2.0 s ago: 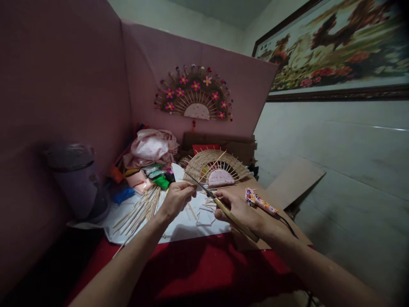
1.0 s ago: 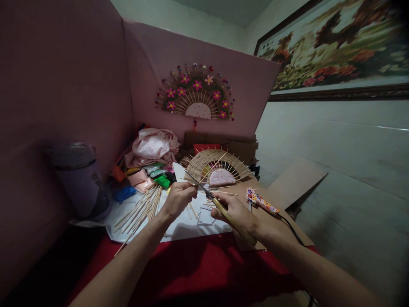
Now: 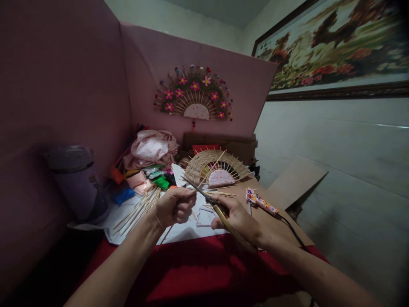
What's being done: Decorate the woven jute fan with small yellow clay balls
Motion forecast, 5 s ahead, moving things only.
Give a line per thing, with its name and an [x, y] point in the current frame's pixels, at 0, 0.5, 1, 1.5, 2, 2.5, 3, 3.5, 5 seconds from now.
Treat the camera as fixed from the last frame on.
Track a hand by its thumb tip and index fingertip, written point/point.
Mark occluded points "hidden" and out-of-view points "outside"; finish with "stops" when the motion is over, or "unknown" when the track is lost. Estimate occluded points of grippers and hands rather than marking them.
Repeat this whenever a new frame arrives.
gold-handled scissors: [219, 211] [219, 209] [219, 212] [221, 211] [211, 212] stops
long bamboo skewer: [197, 188] [198, 185] [197, 186] [197, 186] [184, 179] [198, 186] [199, 188] [197, 189] hidden
left hand: [193, 191]/[187, 203] [198, 188]/[194, 198] [196, 191]/[193, 203] [194, 188]/[193, 200] [186, 181]/[187, 193] [197, 189]/[194, 201] [200, 191]/[194, 201] [197, 191]/[192, 201] [156, 189]/[156, 191]
right hand: [206, 225]/[206, 206] [210, 218]/[209, 210] [204, 217]/[212, 214] [207, 216]/[212, 214] [215, 217]/[212, 215] [207, 189]/[202, 180] [204, 190]/[204, 189] [203, 189]/[203, 192] [185, 198]/[190, 200]

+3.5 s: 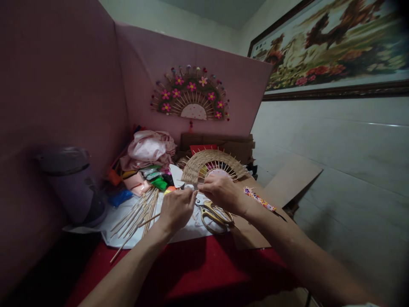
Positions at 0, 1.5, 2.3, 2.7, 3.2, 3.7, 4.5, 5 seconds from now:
long bamboo skewer: hidden hidden [184, 174] [192, 173] [188, 168] [189, 168] [186, 168] [186, 169]
short bamboo stick: [193, 214] [193, 214] [193, 214] [193, 214] [179, 189] [186, 197] [187, 199] [188, 200]
left hand: [195, 192]/[191, 201] [154, 190]/[154, 192] [154, 185]/[152, 189] [155, 183]/[150, 186] [179, 177]/[177, 178] [187, 183]/[185, 187] [189, 183]/[188, 185] [191, 182]/[190, 180]
right hand: [201, 189]/[202, 192] [184, 199]/[188, 200] [183, 187]/[185, 192] [187, 188]/[190, 192] [186, 195]/[188, 196] [186, 197]/[185, 198] [184, 203]/[185, 203] [183, 203]/[186, 205]

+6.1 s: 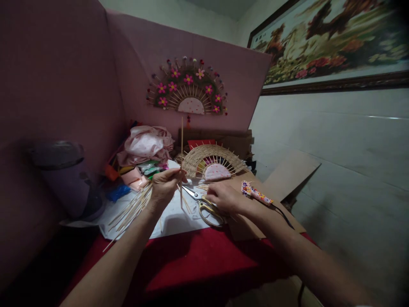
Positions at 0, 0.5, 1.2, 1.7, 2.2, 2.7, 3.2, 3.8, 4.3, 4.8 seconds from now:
gold-handled scissors: [204, 206] [211, 199] [227, 202] [219, 201] [216, 200] [214, 202] [217, 203] [218, 207] stops
long bamboo skewer: [181, 163] [179, 164] [191, 174] [196, 178] [196, 179] [193, 179] [195, 181] stops
left hand: [186, 172]/[186, 173] [184, 172]/[184, 174] [194, 177]/[192, 185] [197, 183]/[195, 190] [196, 184]/[195, 190] [195, 184]/[194, 191] [194, 185]/[186, 194] [191, 189]/[184, 198] [194, 185]/[189, 198] [194, 187]/[192, 198]
right hand: [206, 197]/[208, 198] [214, 209]/[207, 199] [221, 215]/[221, 203] [210, 211]/[211, 198] [209, 210]/[208, 197] [204, 211]/[207, 206] [208, 215]/[205, 196] [210, 220]/[206, 201] [206, 217]/[208, 206] [204, 218]/[208, 207]

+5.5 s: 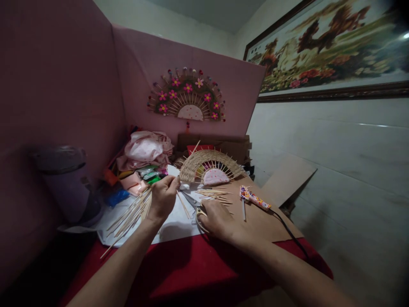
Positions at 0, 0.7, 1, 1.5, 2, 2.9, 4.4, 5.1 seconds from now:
long bamboo skewer: [178, 176] [192, 186] [191, 188] [195, 192] [190, 187] [162, 213] hidden hidden
long bamboo skewer: hidden hidden hidden hidden hidden hidden [173, 180] [181, 166]
short bamboo stick: [186, 212] [186, 212] [186, 212] [186, 212] [186, 212] [186, 212] [186, 212] [182, 200]
left hand: [179, 178]/[181, 187] [192, 189]/[188, 199] [190, 190]/[186, 199] [197, 190]/[194, 201] [193, 185]/[191, 194] [175, 180]/[177, 186] [176, 173]/[175, 174] [182, 177]/[181, 179]
right hand: [202, 213]/[202, 211] [197, 189]/[196, 186] [194, 188]/[197, 192] [199, 190]/[199, 194] [198, 186]/[198, 192] [207, 189]/[204, 191] [186, 197]/[190, 202] [183, 206]/[183, 207]

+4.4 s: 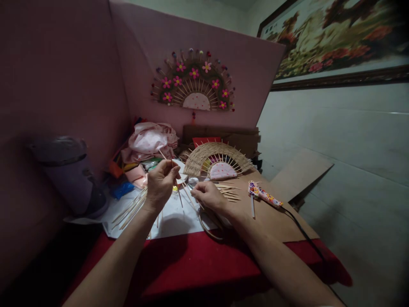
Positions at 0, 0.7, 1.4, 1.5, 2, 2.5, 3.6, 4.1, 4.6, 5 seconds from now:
gold-handled scissors: [207, 215] [207, 215] [207, 215] [207, 215] hidden hidden [222, 205] [237, 213] [225, 203] [223, 203]
long bamboo skewer: [178, 174] [186, 158] [193, 161] [193, 161] [187, 162] [187, 162] [184, 164] [189, 174] [199, 175] [200, 177]
short bamboo stick: [191, 200] [186, 195] [187, 196] [187, 196] [186, 196] [186, 195] [188, 214] stops
left hand: [180, 167]/[179, 168] [187, 171]/[186, 173] [193, 179]/[194, 180] [193, 179]/[194, 180] [192, 173]/[193, 173] [191, 173]/[193, 174] [189, 171]/[189, 176] [193, 173]/[193, 183] [200, 180]/[198, 190] [201, 182]/[200, 191]
right hand: [191, 191]/[195, 197] [187, 201]/[188, 201] [187, 203]/[185, 205] [186, 204]/[185, 205] [186, 203]/[184, 207] [186, 204]/[185, 208] [214, 218]/[214, 203] [228, 229]/[226, 210] [216, 215]/[213, 197] [212, 212]/[212, 198]

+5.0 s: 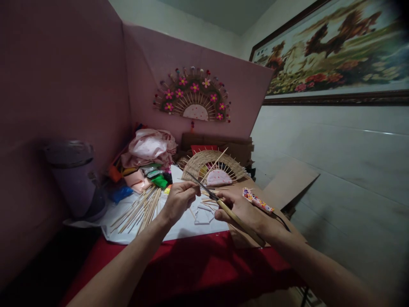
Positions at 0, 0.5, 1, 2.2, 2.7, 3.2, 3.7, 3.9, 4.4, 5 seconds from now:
gold-handled scissors: [222, 206] [220, 204] [219, 206] [220, 207] [219, 210] [216, 211] [197, 221] [202, 223] stops
long bamboo skewer: [200, 182] [199, 182] [197, 184] [199, 185] [197, 187] [175, 172] [190, 179] [195, 183] [198, 186] [202, 191]
left hand: [201, 187]/[200, 195] [199, 189]/[199, 195] [198, 189]/[197, 196] [198, 191]/[196, 197] [193, 192]/[194, 200] [176, 174]/[178, 184] [190, 181]/[189, 193] [194, 186]/[192, 196] [199, 190]/[195, 200] [202, 194]/[197, 206]
right hand: [211, 215]/[210, 202] [208, 213]/[210, 203] [206, 214]/[207, 209] [208, 217]/[209, 209] [204, 216]/[213, 214] [207, 219]/[212, 213] [200, 218]/[201, 217] [206, 192]/[202, 186] [204, 187]/[203, 186] [204, 193]/[204, 195]

